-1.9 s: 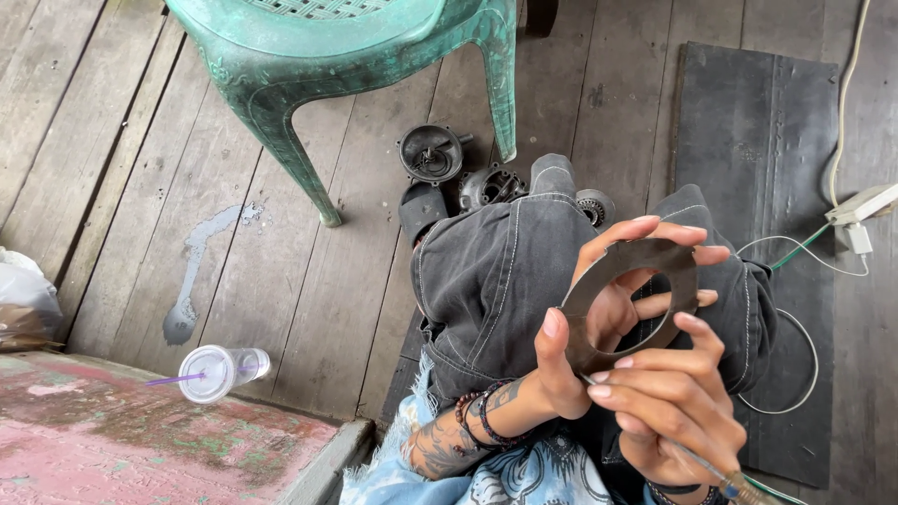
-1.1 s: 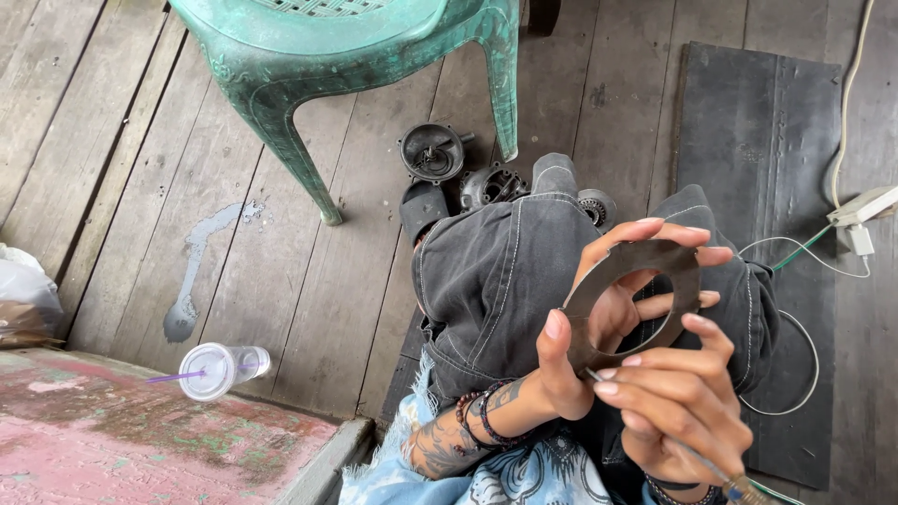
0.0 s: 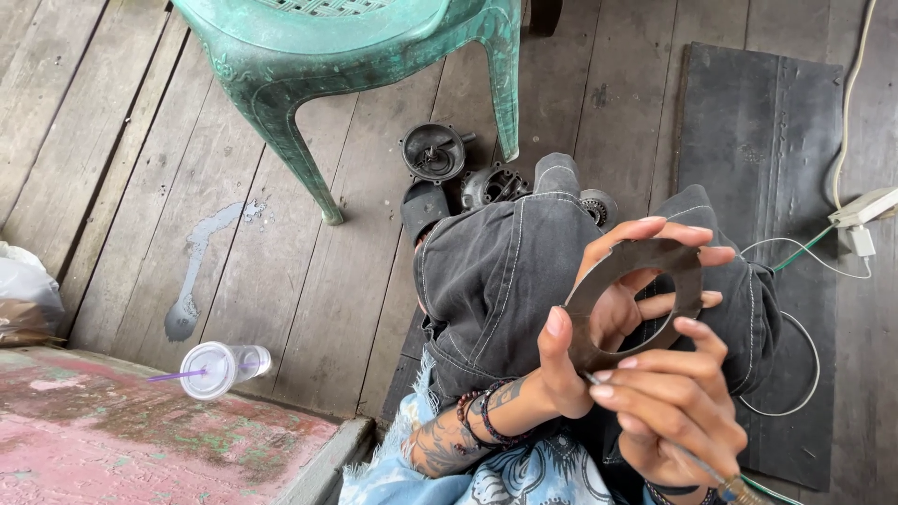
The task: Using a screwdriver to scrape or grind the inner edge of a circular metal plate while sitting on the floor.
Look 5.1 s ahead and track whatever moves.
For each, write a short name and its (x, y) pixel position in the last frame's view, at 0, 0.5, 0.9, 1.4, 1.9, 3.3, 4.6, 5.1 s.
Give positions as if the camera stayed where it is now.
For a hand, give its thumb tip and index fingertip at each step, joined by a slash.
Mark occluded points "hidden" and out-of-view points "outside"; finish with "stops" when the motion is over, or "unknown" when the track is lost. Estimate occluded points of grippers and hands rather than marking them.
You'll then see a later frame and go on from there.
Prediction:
thin screwdriver with amber handle: (696, 460) (707, 452) (691, 462) (698, 455) (706, 449) (716, 441) stops
right hand: (618, 407)/(602, 393) (633, 388)/(614, 379) (617, 406)/(599, 393) (621, 409)/(602, 393) (630, 398)/(612, 384) (642, 393)/(621, 378) stops

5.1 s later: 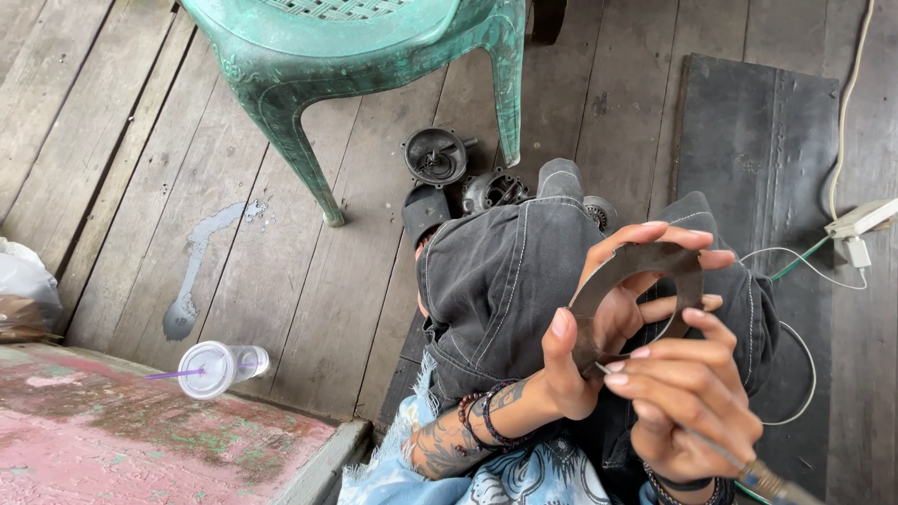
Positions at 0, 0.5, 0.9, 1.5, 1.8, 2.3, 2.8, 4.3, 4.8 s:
thin screwdriver with amber handle: (711, 445) (714, 438) (698, 463) (699, 457) (704, 452) (694, 459) (695, 464) (714, 448) (700, 463)
right hand: (636, 393)/(615, 380) (640, 392)/(619, 378) (622, 404)/(606, 392) (621, 402)/(605, 390) (625, 396)/(610, 384) (618, 410)/(600, 396) (616, 404)/(597, 397) (641, 383)/(626, 381) (620, 403)/(607, 398)

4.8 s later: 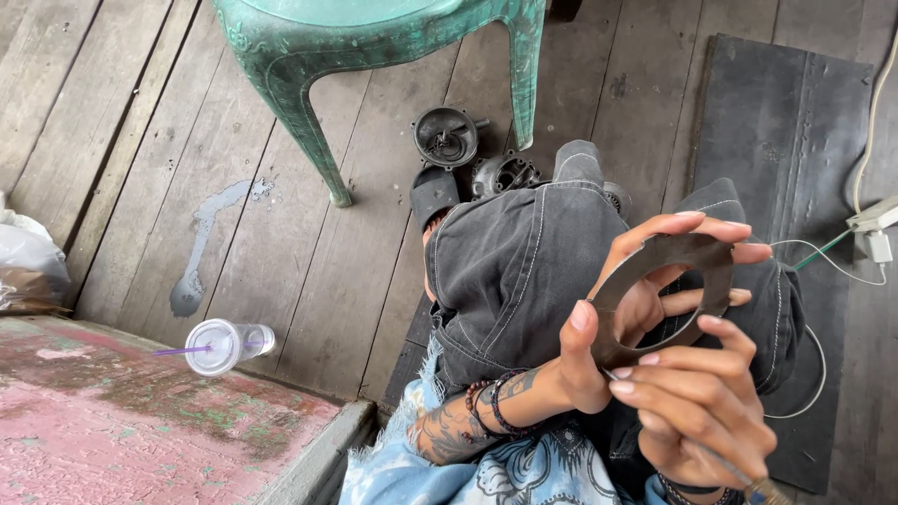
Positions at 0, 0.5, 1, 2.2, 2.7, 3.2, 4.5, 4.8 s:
flat dark metal ring plate: (692, 248) (695, 250) (695, 251) (707, 261) (725, 255) (684, 241) (695, 258) (696, 257)
thin screwdriver with amber handle: (721, 462) (716, 467) (725, 457) (836, 469) (800, 440) (753, 456) (707, 462) (716, 461)
left hand: (591, 304)/(694, 223) (594, 303)/(694, 221) (593, 302)/(696, 223) (596, 262)/(744, 225) (605, 301)/(730, 238) (537, 282)/(729, 208) (580, 286)/(709, 235) (583, 288)/(706, 232)
right hand: (638, 396)/(624, 390) (635, 400)/(619, 392) (642, 391)/(630, 383) (804, 434)/(763, 397) (765, 380)/(738, 360) (697, 406)/(658, 383) (639, 405)/(612, 385) (646, 405)/(617, 383)

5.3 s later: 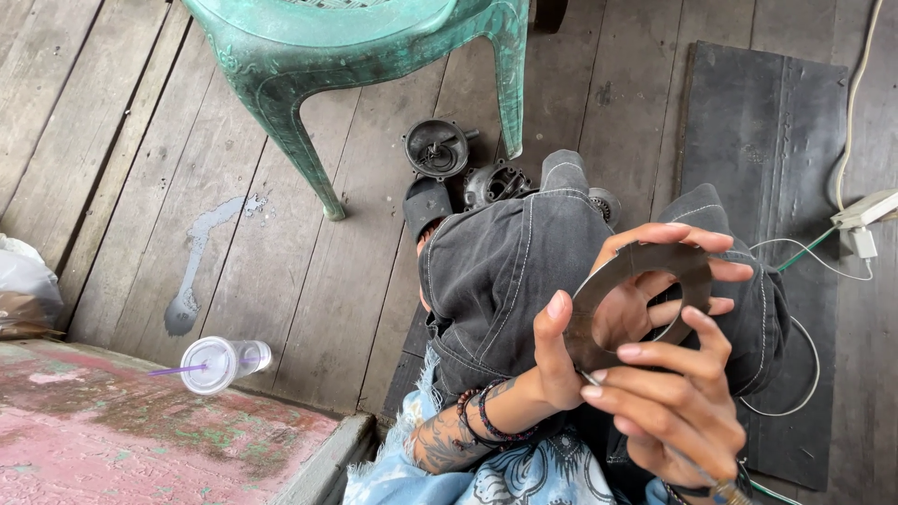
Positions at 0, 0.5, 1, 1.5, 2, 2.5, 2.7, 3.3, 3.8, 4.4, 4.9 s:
thin screwdriver with amber handle: (688, 463) (687, 463) (695, 453) (709, 444) (707, 445) (700, 453) (693, 458) (689, 461) (698, 454) (693, 458) (707, 448)
right hand: (614, 409)/(593, 388) (617, 407)/(591, 390) (626, 399)/(598, 384) (638, 393)/(610, 376) (633, 393)/(606, 379) (629, 399)/(599, 386) (623, 403)/(597, 388) (613, 409)/(590, 395) (624, 403)/(596, 390) (616, 404)/(592, 389) (627, 396)/(605, 380)

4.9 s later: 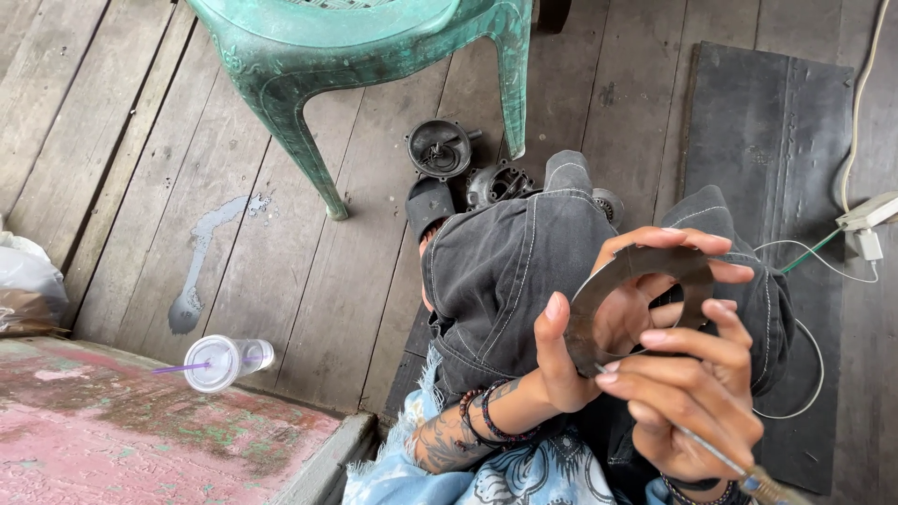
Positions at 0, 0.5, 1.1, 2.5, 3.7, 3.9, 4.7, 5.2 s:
right hand: (629, 396)/(607, 380) (639, 388)/(616, 375) (634, 391)/(611, 378) (640, 400)/(617, 382) (625, 377)/(643, 391) (634, 369)/(654, 384) (629, 367)/(651, 382) (621, 375)/(636, 389)

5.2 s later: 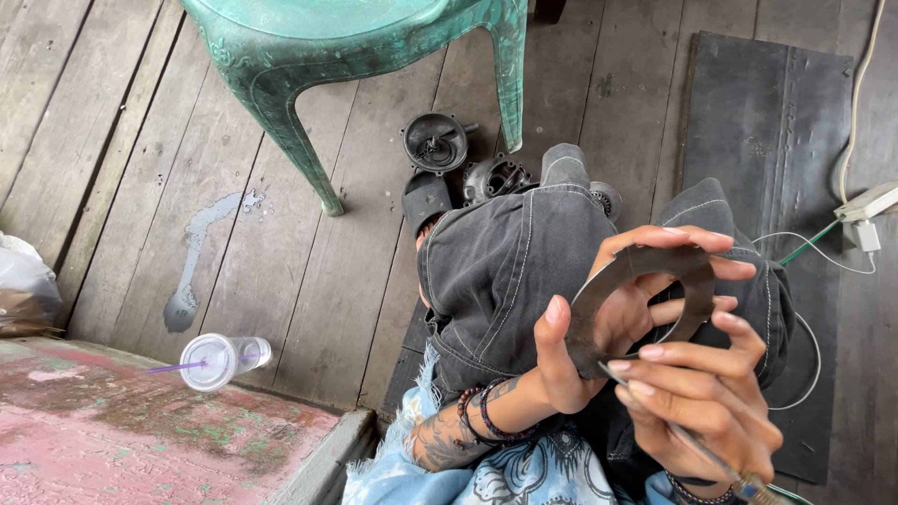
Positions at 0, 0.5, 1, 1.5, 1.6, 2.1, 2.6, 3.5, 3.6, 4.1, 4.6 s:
left hand: (567, 296)/(684, 238) (568, 296)/(685, 238) (569, 296)/(688, 244) (571, 294)/(689, 242) (570, 294)/(688, 242) (570, 294)/(688, 241) (566, 313)/(666, 243) (571, 307)/(675, 248) stops
right hand: (622, 373)/(637, 387) (621, 376)/(639, 388) (622, 375)/(644, 389) (616, 375)/(634, 391) (625, 368)/(649, 385) (622, 371)/(642, 387) (613, 384)/(632, 398) (609, 400)/(626, 408) (613, 396)/(633, 404) (610, 394)/(627, 401) (613, 378)/(633, 396)

